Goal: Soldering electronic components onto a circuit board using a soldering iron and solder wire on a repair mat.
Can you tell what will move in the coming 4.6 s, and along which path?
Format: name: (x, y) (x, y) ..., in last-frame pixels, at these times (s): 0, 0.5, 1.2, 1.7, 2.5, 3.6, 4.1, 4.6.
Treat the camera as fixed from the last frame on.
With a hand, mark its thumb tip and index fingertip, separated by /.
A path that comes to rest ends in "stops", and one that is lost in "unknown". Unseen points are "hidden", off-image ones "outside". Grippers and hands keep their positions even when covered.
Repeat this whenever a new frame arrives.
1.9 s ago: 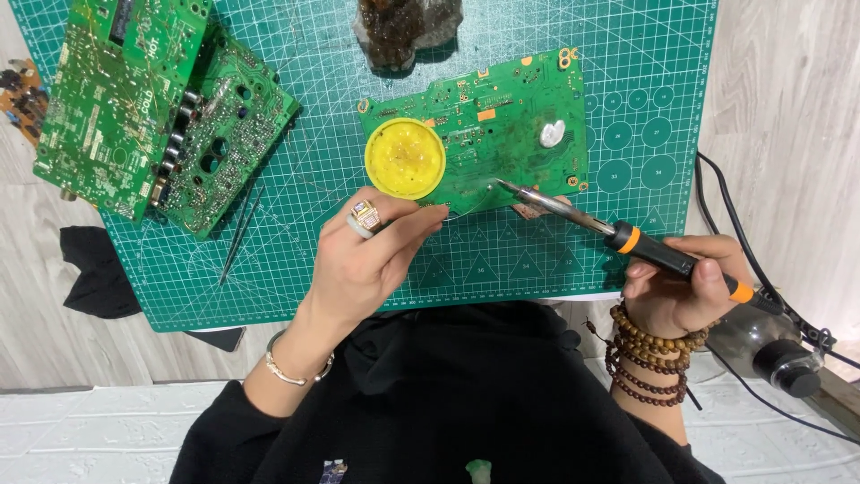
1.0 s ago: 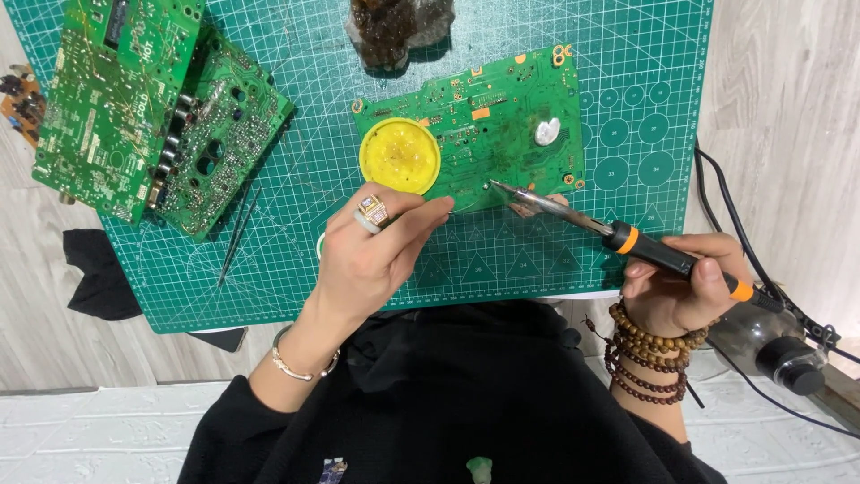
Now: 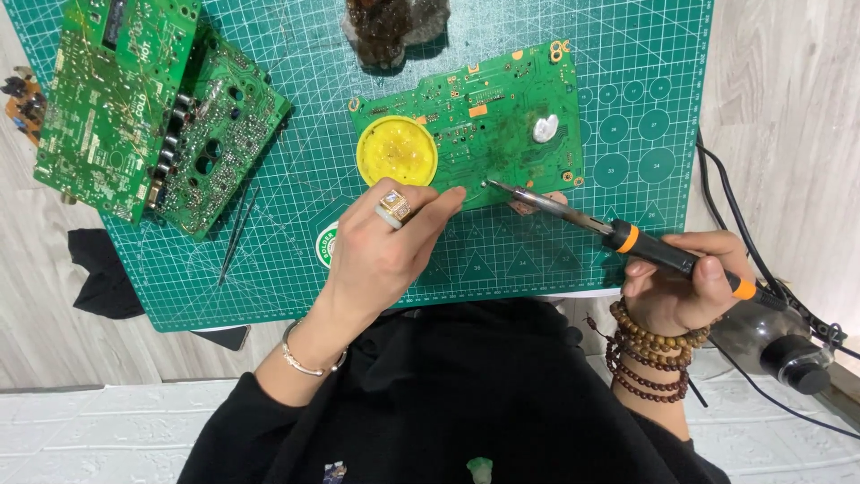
black and orange soldering iron: (621, 237) (619, 236) (619, 236) (619, 236) (616, 232) (599, 240) (617, 238) (615, 233)
left hand: (448, 206)/(458, 193) (449, 203)/(461, 189) (454, 201)/(466, 187) (457, 198)/(467, 181) (437, 210)/(448, 192) (424, 204)/(425, 196) (431, 208)/(435, 199) (444, 196)/(445, 192)
right hand: (714, 262)/(676, 241) (712, 261)/(671, 236) (712, 260)/(676, 239) (712, 261)/(676, 239) (705, 260)/(671, 235) (685, 264)/(659, 243) (709, 261)/(676, 248) (714, 254)/(667, 234)

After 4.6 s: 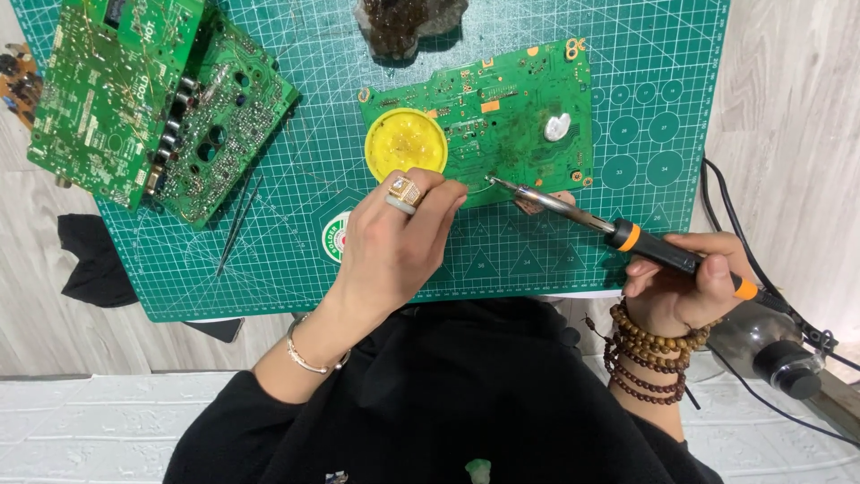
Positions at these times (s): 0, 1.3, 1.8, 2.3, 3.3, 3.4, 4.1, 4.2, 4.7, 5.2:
solder wire spool with green and white label: (344, 238) (344, 238) (344, 238) (361, 238) (383, 253) (384, 254) stops
left hand: (456, 192)/(458, 188) (468, 191)/(472, 182) (471, 196)/(476, 175) (406, 213)/(378, 193) (402, 258)/(401, 229) (406, 260)/(404, 228) (408, 262)/(408, 232) stops

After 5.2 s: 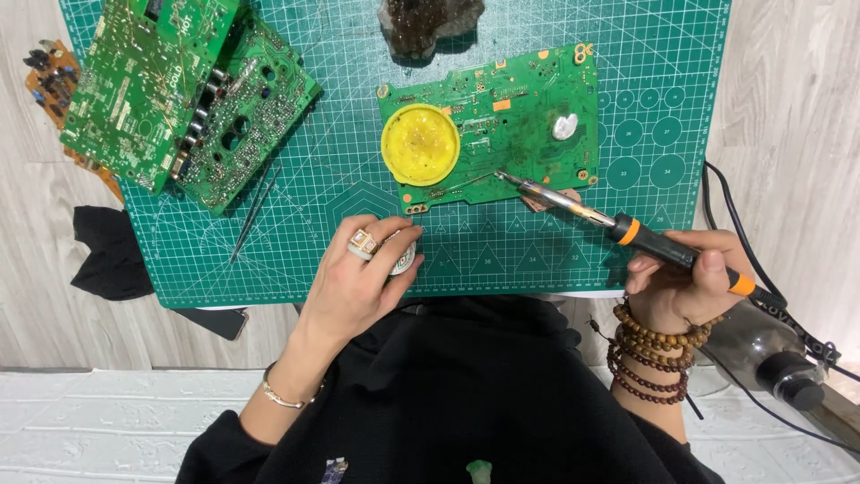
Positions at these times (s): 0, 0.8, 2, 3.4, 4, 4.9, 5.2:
solder wire spool with green and white label: (399, 253) (399, 253) (403, 251) (411, 251) (417, 251) (428, 251) (430, 250)
left hand: (417, 262)/(419, 231) (418, 261)/(418, 232) (421, 260)/(422, 230) (428, 259)/(432, 228) (433, 261)/(438, 227) (444, 260)/(448, 226) (446, 259)/(451, 228)

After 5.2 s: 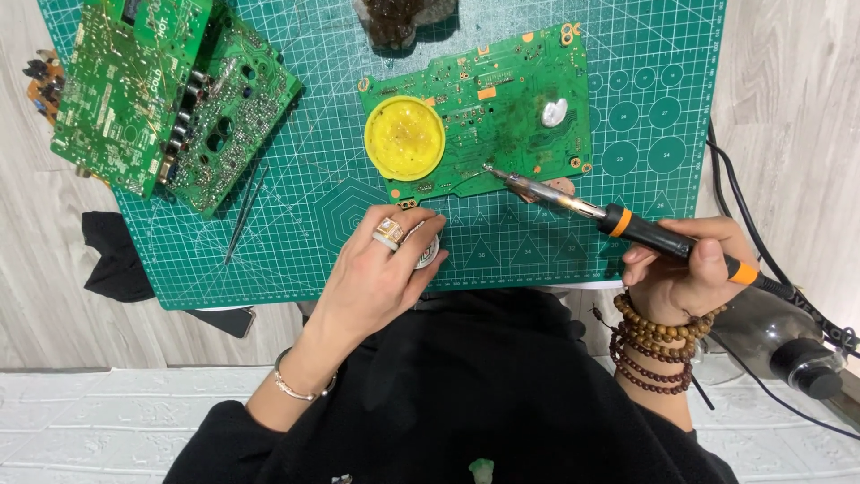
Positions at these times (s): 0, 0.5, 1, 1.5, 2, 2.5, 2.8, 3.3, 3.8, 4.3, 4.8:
solder wire spool with green and white label: (422, 246) (428, 245) (435, 247) (431, 248) (435, 248) (437, 249) (438, 249) (440, 247) (443, 247) stops
left hand: (441, 254)/(443, 222) (448, 252)/(448, 217) (452, 252)/(453, 218) (450, 253)/(451, 219) (453, 255)/(455, 221) (454, 257)/(456, 222) (457, 258)/(456, 222) (460, 258)/(460, 222) (464, 255)/(464, 220) (467, 255)/(467, 218) (473, 257)/(471, 222)

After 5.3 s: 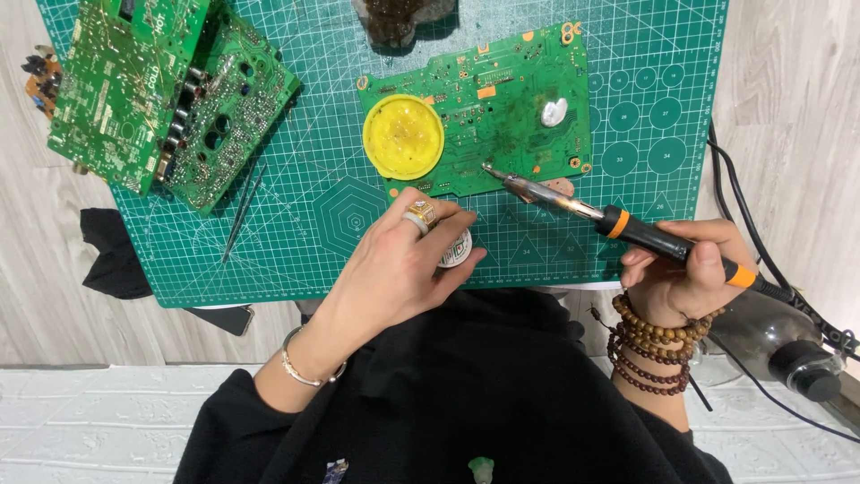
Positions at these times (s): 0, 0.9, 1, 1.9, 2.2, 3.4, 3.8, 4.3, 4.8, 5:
black and orange soldering iron: (615, 222) (614, 223) (615, 223) (614, 225) (614, 225) (622, 222) (631, 225) (647, 222) (663, 217) (665, 216)
solder wire spool with green and white label: (451, 245) (456, 239) (456, 239) (461, 232) (462, 231) (381, 244) (331, 204) (339, 198) stops
left hand: (475, 255)/(473, 217) (481, 250)/(479, 211) (481, 249)/(479, 211) (486, 242)/(484, 203) (486, 240)/(484, 202) (403, 251)/(403, 214) (347, 209)/(335, 178) (361, 200)/(347, 170) (360, 205)/(347, 175) (356, 212)/(342, 181)
right hand: (714, 244)/(675, 227) (714, 244)/(672, 225) (714, 245)/(669, 224) (712, 244)/(675, 231) (711, 245)/(673, 231) (720, 243)/(681, 230) (723, 250)/(693, 237) (747, 248)/(708, 229) (765, 250)/(724, 228) (768, 249)/(727, 228)

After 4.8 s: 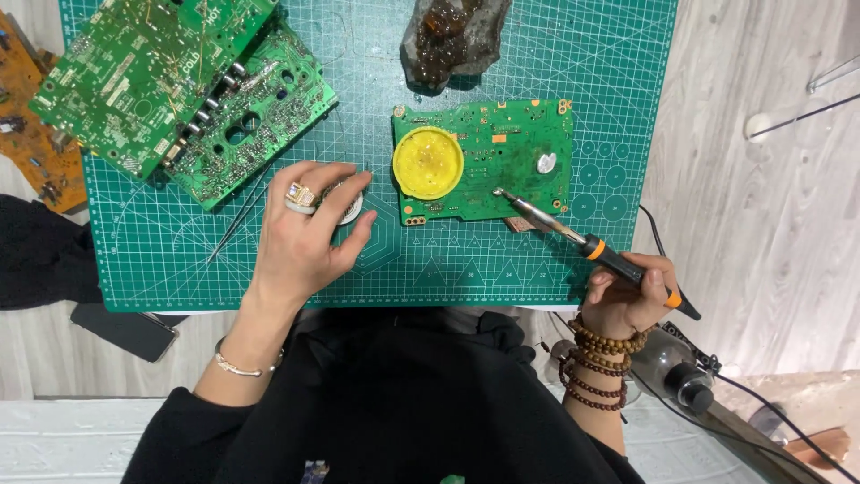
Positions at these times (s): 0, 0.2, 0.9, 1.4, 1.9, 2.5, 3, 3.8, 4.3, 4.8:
black and orange soldering iron: (593, 247) (594, 247) (588, 248) (590, 252) (592, 249) (597, 243) (600, 237) (596, 237) (604, 233) (633, 219)
left hand: (374, 205)/(373, 174) (373, 210)/(369, 178) (363, 205)/(359, 177) (395, 233)/(393, 242) (402, 215)/(412, 228) (406, 211)/(413, 231) (407, 209)/(414, 232) (409, 209)/(416, 233) (409, 208)/(418, 231) (418, 219)/(421, 233)
right hand: (661, 271)/(634, 256) (662, 270)/(635, 256) (658, 269)/(630, 255) (658, 273)/(630, 260) (661, 273)/(635, 258) (665, 270)/(636, 256) (669, 265)/(640, 251) (667, 263)/(638, 248) (671, 262)/(642, 248) (708, 236)/(672, 228)

